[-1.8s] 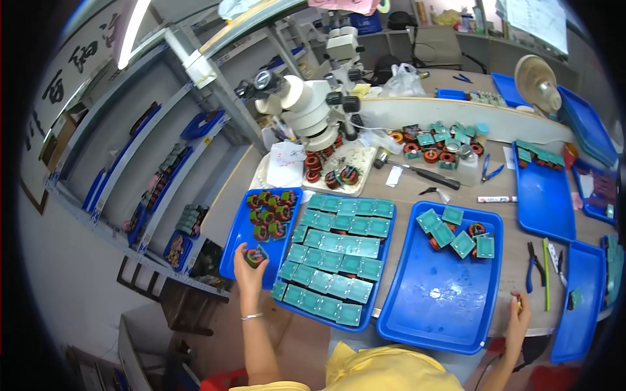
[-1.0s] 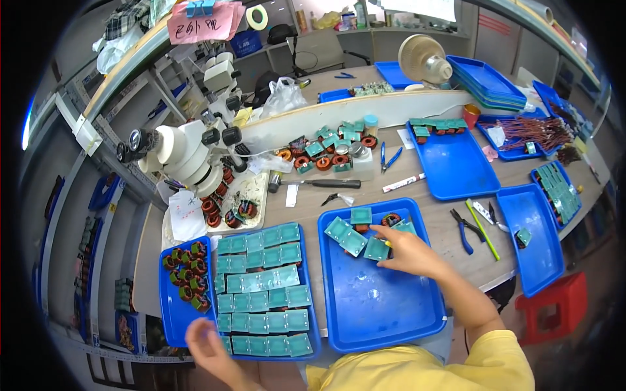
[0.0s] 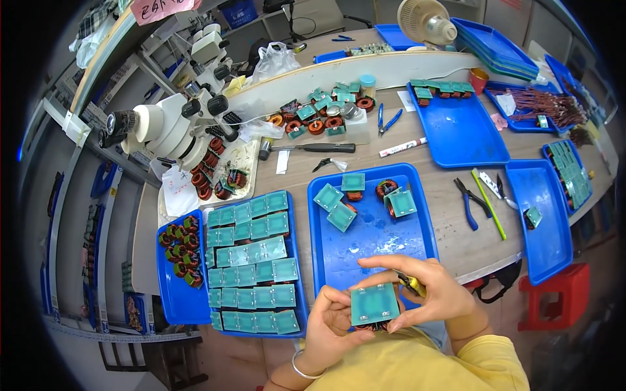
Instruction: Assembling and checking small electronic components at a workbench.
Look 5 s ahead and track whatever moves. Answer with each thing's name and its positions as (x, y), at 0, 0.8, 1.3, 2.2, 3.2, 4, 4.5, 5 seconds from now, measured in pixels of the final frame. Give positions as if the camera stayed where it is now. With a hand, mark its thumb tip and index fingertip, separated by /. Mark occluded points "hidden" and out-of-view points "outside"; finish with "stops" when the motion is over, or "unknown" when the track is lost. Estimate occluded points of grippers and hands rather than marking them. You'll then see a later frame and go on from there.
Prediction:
copper coil on a teal board: (375, 305) (373, 320) (363, 309) (365, 315) (368, 319) (345, 313) (337, 311) (349, 318)
small yellow utility knife: (412, 283) (422, 290) (406, 288) (404, 286) (392, 317) (401, 278) (393, 290) (394, 297)
left hand: (373, 335)/(348, 302) (361, 311)/(366, 307) (366, 334)/(356, 286) (368, 333)/(358, 298) (375, 334)/(358, 299) (324, 300)/(372, 317) (334, 289)/(343, 324) (321, 298)/(368, 315)
right hand: (385, 340)/(365, 261) (391, 344)/(377, 274) (381, 327)/(376, 274) (410, 283)/(394, 271) (396, 318)/(375, 313) (406, 282)/(390, 272) (400, 292)/(383, 287) (397, 301)/(383, 293)

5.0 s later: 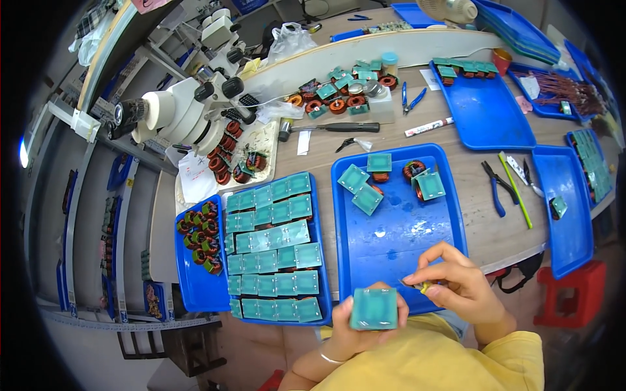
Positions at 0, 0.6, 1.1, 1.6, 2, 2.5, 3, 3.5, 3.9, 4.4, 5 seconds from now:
copper coil on a teal board: (375, 309) (389, 320) (387, 314) (388, 314) (389, 318) (387, 308) (385, 308) (387, 306) (384, 314) (322, 299) (195, 282)
small yellow utility knife: (423, 287) (417, 312) (417, 313) (417, 312) (431, 287) (415, 310) (413, 310) (413, 308) (441, 268) hidden hidden
left hand: (346, 288)/(394, 305) (399, 336)/(386, 300) (404, 327)/(376, 293) (404, 329)/(377, 294) (405, 330)/(379, 298) (403, 320)/(377, 295) (403, 321)/(372, 293) (403, 321)/(375, 292) (392, 322)/(378, 293) (297, 287)/(346, 299) (209, 284)/(188, 273)
right hand: (426, 292)/(411, 283) (417, 320)/(399, 312) (413, 316)/(395, 309) (411, 317)/(393, 309) (425, 294)/(409, 284) (412, 315)/(395, 305) (409, 316)/(393, 306) (408, 316)/(392, 306) (432, 285)/(420, 272) (448, 234)/(442, 220) (447, 216)/(446, 200)

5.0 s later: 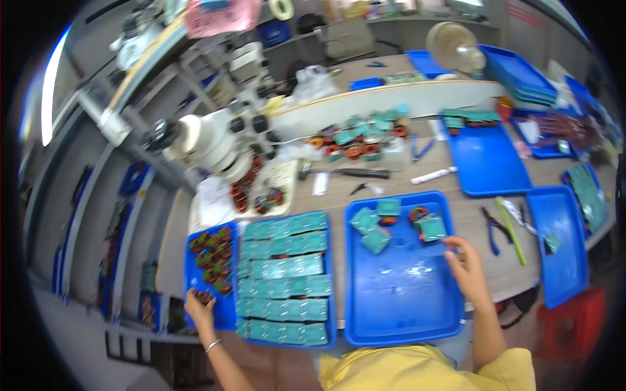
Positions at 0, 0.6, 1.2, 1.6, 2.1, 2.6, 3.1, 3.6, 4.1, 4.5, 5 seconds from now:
copper coil on a teal board: (202, 298) (214, 293) stops
copper coil on a teal board: (431, 229) (430, 243) (386, 313) (394, 315) (387, 316) (332, 293) (256, 197) (270, 191) (273, 168) (278, 176) (283, 179)
copper coil on a teal board: (419, 216) (419, 216) (419, 216) (419, 216) (419, 216) (419, 216) (419, 216) (419, 216) (419, 216) (419, 216) (422, 242)
small yellow utility knife: hidden (443, 239) (443, 300) (439, 302) (438, 309) (481, 279) (493, 282) (491, 281) (484, 282) (444, 227) (438, 237)
left hand: (217, 302)/(197, 289) (212, 311)/(211, 305) (388, 335)/(363, 304) (384, 339)/(373, 306) (360, 317)/(393, 306) (302, 294)/(332, 284) (266, 203)/(254, 192) (277, 198)/(259, 182) (283, 176)/(270, 160) (283, 182)/(272, 168) (359, 303)/(356, 272)
right hand: (448, 257)/(448, 243) (423, 254)/(440, 219) (400, 345)/(414, 267) (403, 335)/(407, 293) (406, 328)/(405, 301) (463, 279)/(462, 266) (487, 280)/(489, 276) (485, 280)/(486, 277) (478, 281)/(478, 277) (430, 235)/(443, 215) (421, 254)/(424, 225)

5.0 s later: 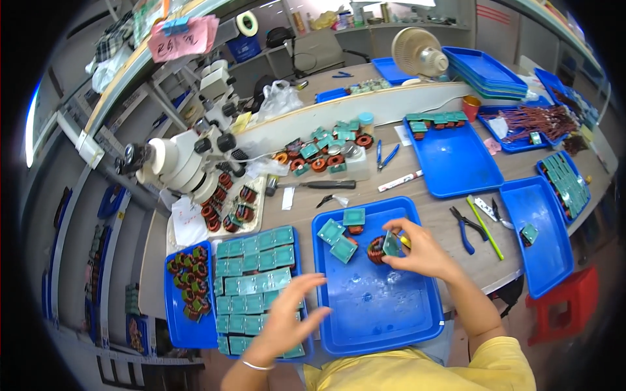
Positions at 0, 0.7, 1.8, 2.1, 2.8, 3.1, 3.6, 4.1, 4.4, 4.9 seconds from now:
copper coil on a teal board: (386, 247) (373, 323) (355, 373) (352, 367) (354, 363) (352, 360) (352, 363) (353, 365) (348, 364) (359, 367)
small yellow utility knife: (404, 240) (418, 297) (376, 357) (373, 353) (373, 348) hidden hidden hidden (373, 355) (378, 356)
left hand: (328, 311)/(322, 281) (354, 334)/(382, 308) outside/(349, 352) (374, 387)/(347, 345) (378, 382)/(348, 341) (366, 382)/(346, 340) (372, 383)/(346, 343) (375, 383)/(346, 344) (357, 381)/(351, 343) (376, 383)/(353, 349)
right hand: (387, 259)/(389, 230) (396, 333)/(382, 291) (395, 365)/(382, 359) (393, 358)/(375, 352) (397, 355)/(378, 348) (396, 358)/(381, 351) (396, 352)/(379, 347) (395, 348)/(383, 341) (390, 360)/(377, 353) (403, 363)/(382, 354)

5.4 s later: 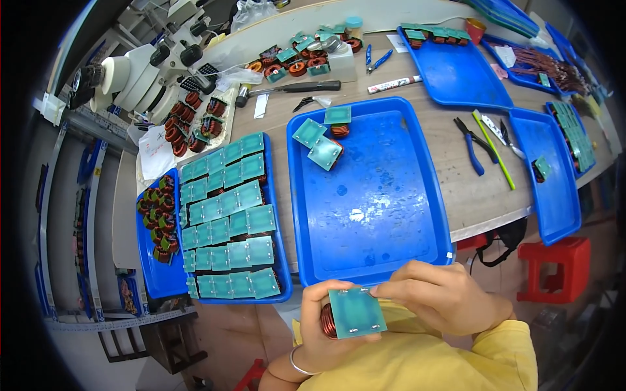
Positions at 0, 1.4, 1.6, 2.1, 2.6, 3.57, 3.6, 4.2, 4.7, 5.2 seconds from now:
copper coil on a teal board: (353, 313) (365, 310) (356, 306) (363, 302) (364, 296) (373, 298) (373, 298) (373, 298) (358, 287) (360, 295)
small yellow utility knife: hidden hidden hidden (412, 275) (433, 260) hidden hidden hidden (398, 282) hidden
left hand: (387, 330)/(344, 285) (398, 332)/(353, 283) (388, 328)/(347, 279) (330, 320)/(390, 279) (337, 319)/(372, 270) (343, 320)/(372, 275) (344, 319)/(370, 272) (341, 313)/(369, 279) (330, 280)/(377, 263) (323, 294)/(348, 261)
right hand: (401, 301)/(381, 293) (392, 297)/(369, 291) (394, 297)/(377, 290) (372, 327)/(363, 253) (403, 291)/(400, 237) (408, 280)/(389, 271) (409, 269)/(393, 256) (404, 290)/(383, 282) (409, 289)/(392, 280) (404, 298)/(386, 291)

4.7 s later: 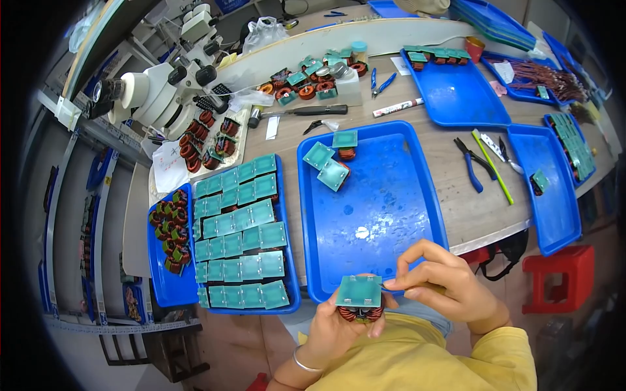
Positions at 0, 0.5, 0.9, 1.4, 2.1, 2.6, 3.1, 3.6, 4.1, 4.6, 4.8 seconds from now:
copper coil on a teal board: (360, 296) (362, 303) (368, 315) (365, 314) (365, 308) stops
left hand: (335, 290)/(378, 275) (329, 302)/(351, 274) (379, 343)/(351, 289) (370, 342)/(350, 289) (363, 333)/(350, 287) (362, 335)/(352, 289) (361, 335)/(351, 289) (360, 332)/(353, 289) stops
right hand: (406, 296)/(390, 288) (402, 305)/(385, 299) (391, 312)/(369, 305) (393, 308)/(371, 303) (388, 304)/(370, 296) (388, 303)/(368, 295) (386, 304)/(368, 295) (386, 306)/(368, 296) (385, 306)/(368, 296) (389, 304)/(370, 297) (386, 300)/(368, 291)

